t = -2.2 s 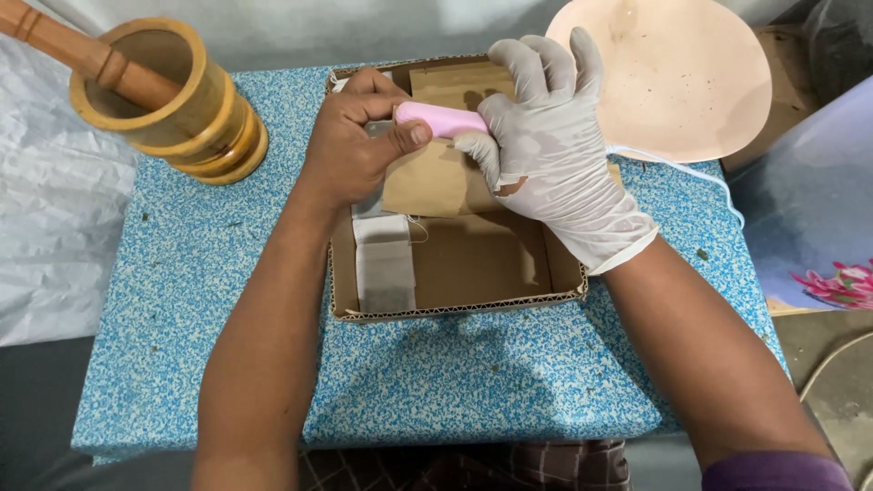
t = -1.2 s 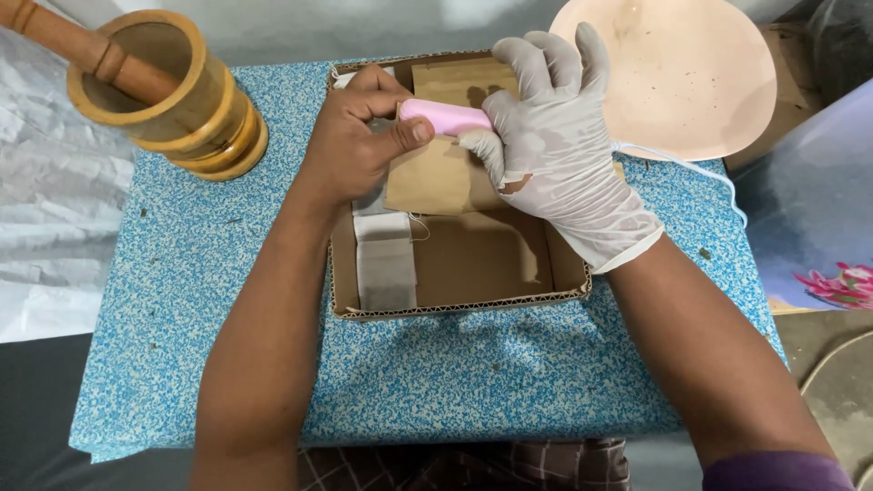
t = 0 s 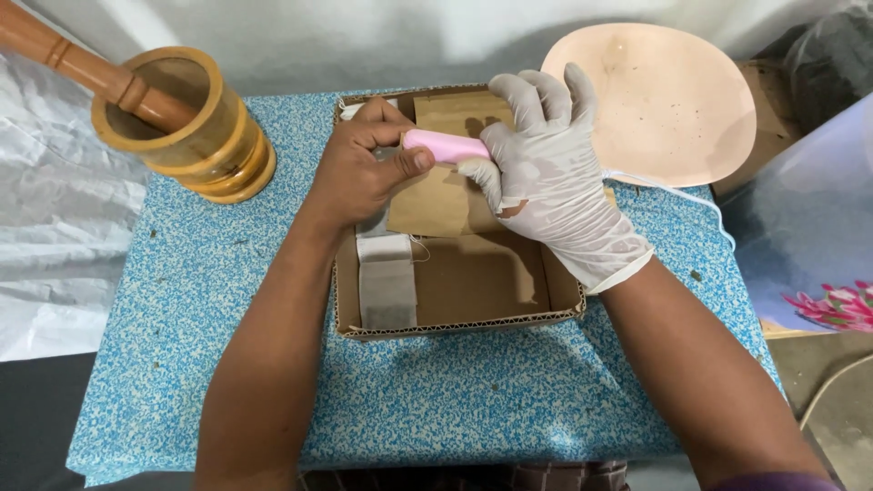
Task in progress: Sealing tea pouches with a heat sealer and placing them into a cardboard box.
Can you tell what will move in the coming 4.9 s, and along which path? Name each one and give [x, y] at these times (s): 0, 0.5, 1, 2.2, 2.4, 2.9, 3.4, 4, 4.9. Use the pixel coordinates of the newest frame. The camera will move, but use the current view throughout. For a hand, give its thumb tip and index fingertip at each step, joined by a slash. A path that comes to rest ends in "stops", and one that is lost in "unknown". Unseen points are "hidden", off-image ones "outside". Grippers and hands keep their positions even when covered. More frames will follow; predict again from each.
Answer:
pink heat sealer: [461, 147] [461, 149] [462, 149] [462, 149] [462, 149] [461, 150] [462, 150] [470, 153] [770, 162]
brown paper pouch: [434, 199] [434, 201] [435, 202] [432, 201] [432, 201] [432, 202] [433, 201] [444, 205] [478, 202]
left hand: [433, 154]/[435, 148] [435, 157]/[434, 150] [434, 155]/[435, 148] [434, 155]/[433, 149] [434, 154]/[432, 150] [433, 153]/[434, 148] [431, 153]/[432, 150] [440, 162]/[438, 153] [642, 162]/[668, 92]
right hand: [466, 166]/[485, 140] [467, 169]/[490, 148] [472, 169]/[489, 146] [464, 162]/[487, 142] [469, 160]/[485, 144] [453, 162]/[484, 144] [462, 162]/[488, 147] [469, 165]/[503, 150] [676, 211]/[730, 134]

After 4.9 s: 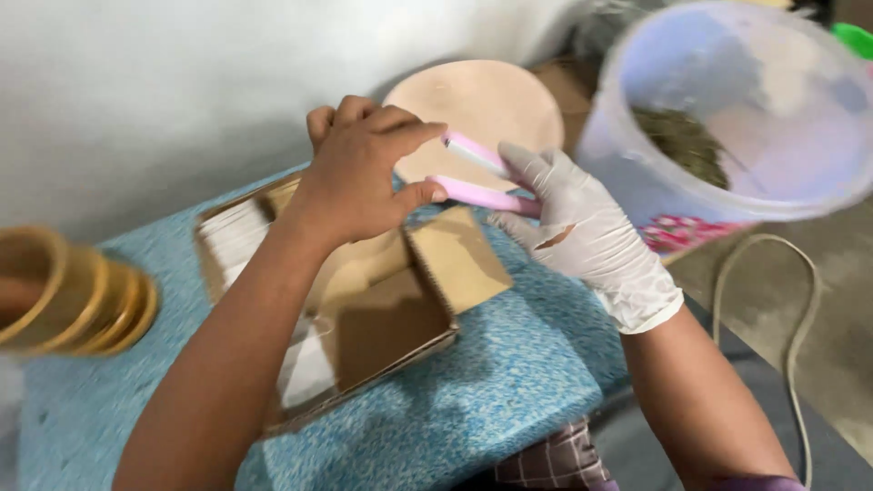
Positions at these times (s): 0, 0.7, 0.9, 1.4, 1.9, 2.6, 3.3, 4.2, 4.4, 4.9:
pink heat sealer: [498, 184] [574, 245] [569, 241] [570, 247] stops
brown paper pouch: [357, 266] [357, 266] [357, 266] [357, 266] [357, 266] [314, 285] [292, 277] [325, 274] [329, 275] [346, 273]
left hand: [447, 195]/[446, 135] [539, 230]/[560, 216] [527, 222]/[550, 211] [402, 213]/[412, 190] [252, 249]/[252, 213] [295, 268]/[282, 234] [281, 262]/[281, 257] [302, 275]/[299, 260] [309, 279]/[303, 260] [304, 271]/[301, 260]
right hand: [493, 219]/[506, 149] [563, 278]/[586, 234] [558, 270]/[585, 231] [448, 228]/[441, 179] [328, 239]/[306, 207] [331, 238]/[325, 233] [327, 236]/[311, 223] [358, 247]/[323, 218] [361, 244]/[344, 234] [388, 242]/[377, 226]

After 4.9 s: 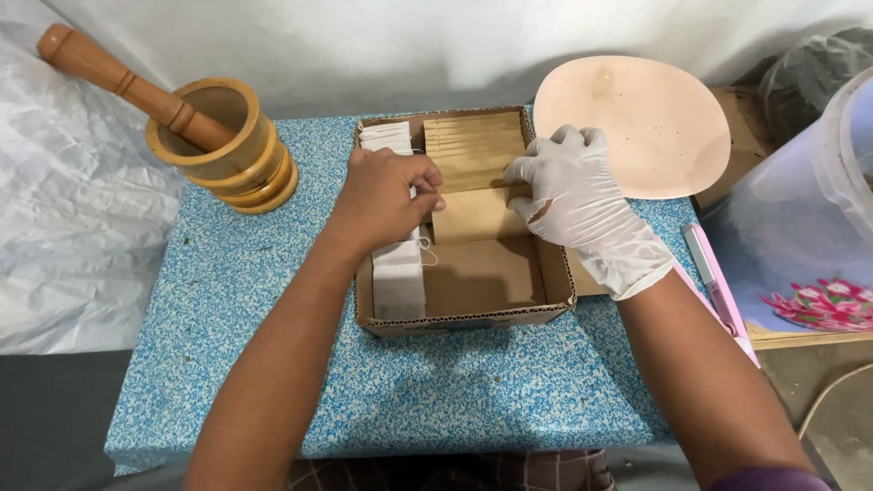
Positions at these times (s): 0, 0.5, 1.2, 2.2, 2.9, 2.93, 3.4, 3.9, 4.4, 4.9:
white tea bag: [398, 280] [398, 280] [398, 280] [398, 280] [404, 286] [404, 285] [407, 284] [406, 242] [404, 236] [404, 222]
left hand: [436, 201]/[438, 190] [440, 202]/[442, 188] [439, 227]/[434, 207] [443, 212]/[434, 197] [404, 299]/[398, 260] [403, 298]/[397, 258] [399, 248]/[395, 248] [386, 198]/[380, 208] [379, 198]/[382, 207] [371, 206]/[384, 203]
right hand: [515, 205]/[512, 186] [505, 208]/[504, 186] [485, 202]/[485, 195] [484, 195]/[483, 187] [443, 282]/[428, 278] [446, 286]/[429, 280] [454, 301]/[432, 294] [451, 282]/[420, 237] [446, 280]/[419, 241] [458, 260]/[424, 226]

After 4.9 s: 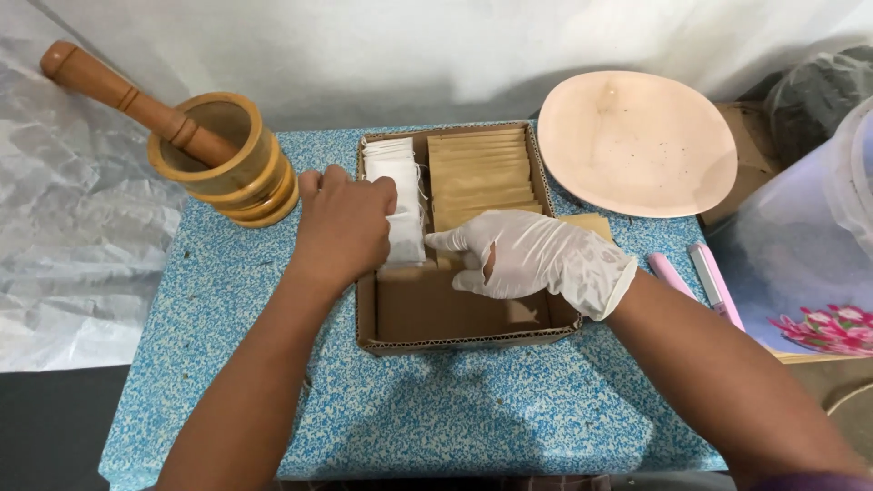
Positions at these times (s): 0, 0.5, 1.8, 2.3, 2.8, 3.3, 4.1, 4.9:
pink heat sealer: [701, 289] [701, 289] [701, 289] [701, 289] [701, 289] [736, 307] [614, 182] [570, 197]
white tea bag: [405, 237] [400, 234] [491, 247] [499, 244] stops
left hand: [372, 221]/[385, 218] [381, 209]/[385, 207] [463, 231]/[466, 223] [473, 226]/[472, 208] [691, 268]/[694, 241] [710, 328]/[727, 280] [534, 240]/[555, 163] [479, 242]/[478, 204]
right hand: [460, 279]/[426, 243] [448, 225]/[424, 186] [515, 232]/[499, 194] [537, 213]/[534, 171] [691, 285]/[709, 245] [689, 333]/[731, 283] [612, 216]/[627, 140] [565, 236]/[560, 172]

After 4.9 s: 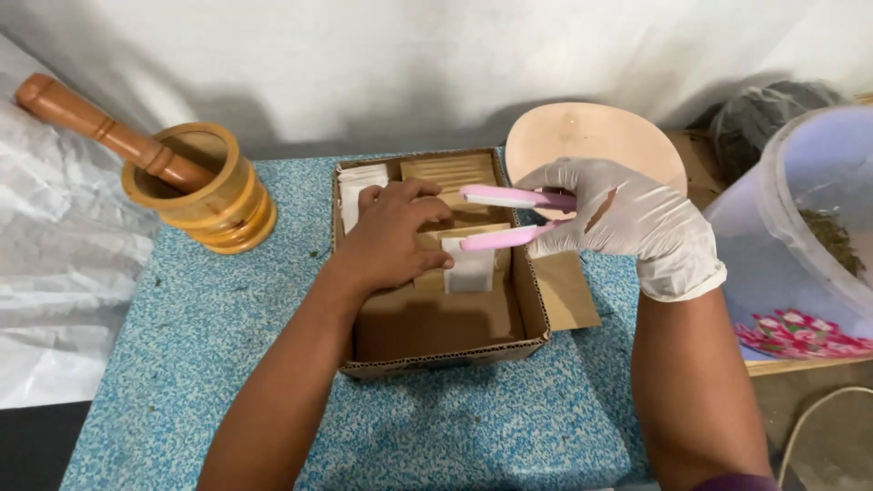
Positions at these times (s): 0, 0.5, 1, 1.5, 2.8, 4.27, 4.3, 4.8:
pink heat sealer: [529, 218] [518, 236] [520, 226] [519, 227] [511, 182] [484, 197] [485, 197] [473, 202]
white tea bag: [469, 266] [469, 266] [465, 261] [462, 267] [447, 229] stops
left hand: [450, 264]/[448, 228] [445, 251]/[443, 244] [440, 242]/[438, 237] [447, 254]/[440, 244] [430, 204]/[425, 196] [426, 227]/[417, 199] stops
right hand: [529, 255]/[522, 196] [526, 262]/[519, 229] [522, 257]/[520, 229] [523, 265]/[516, 232] [510, 211]/[497, 174] [498, 214]/[488, 178] [497, 215]/[487, 178] [482, 218]/[467, 185]

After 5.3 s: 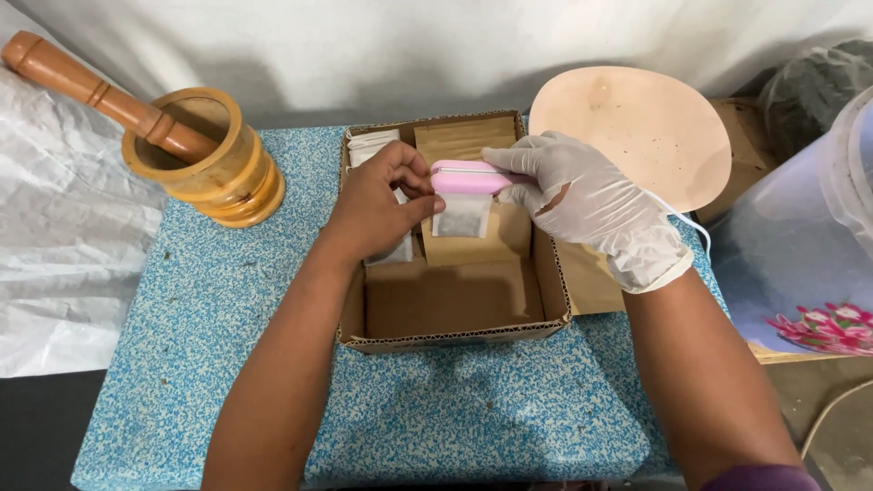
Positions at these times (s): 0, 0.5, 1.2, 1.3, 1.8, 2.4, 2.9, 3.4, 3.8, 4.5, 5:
pink heat sealer: [484, 177] [480, 183] [475, 185] [475, 184] [475, 184] [474, 184] [472, 182] [472, 179] [472, 179] [474, 178] [457, 174]
white tea bag: [461, 211] [458, 214] [452, 219] [451, 220] [449, 219] [449, 221] [443, 217] [442, 213] stops
left hand: [435, 207]/[425, 178] [457, 199]/[448, 176] [449, 200]/[445, 181] [449, 200]/[444, 181] [445, 197]/[436, 183] [445, 196]/[435, 183] [442, 190]/[432, 180] [442, 191]/[434, 172] [445, 192]/[438, 175] [435, 189]/[429, 172] [434, 182]/[422, 165]
right hand: [497, 192]/[481, 161] [494, 197]/[481, 166] [480, 199]/[485, 154] [480, 199]/[490, 156] [484, 195]/[485, 152] [482, 196]/[485, 151] [477, 197]/[487, 152] [476, 196]/[489, 157] [478, 196]/[488, 160] [474, 199]/[483, 134] [456, 181]/[468, 161]

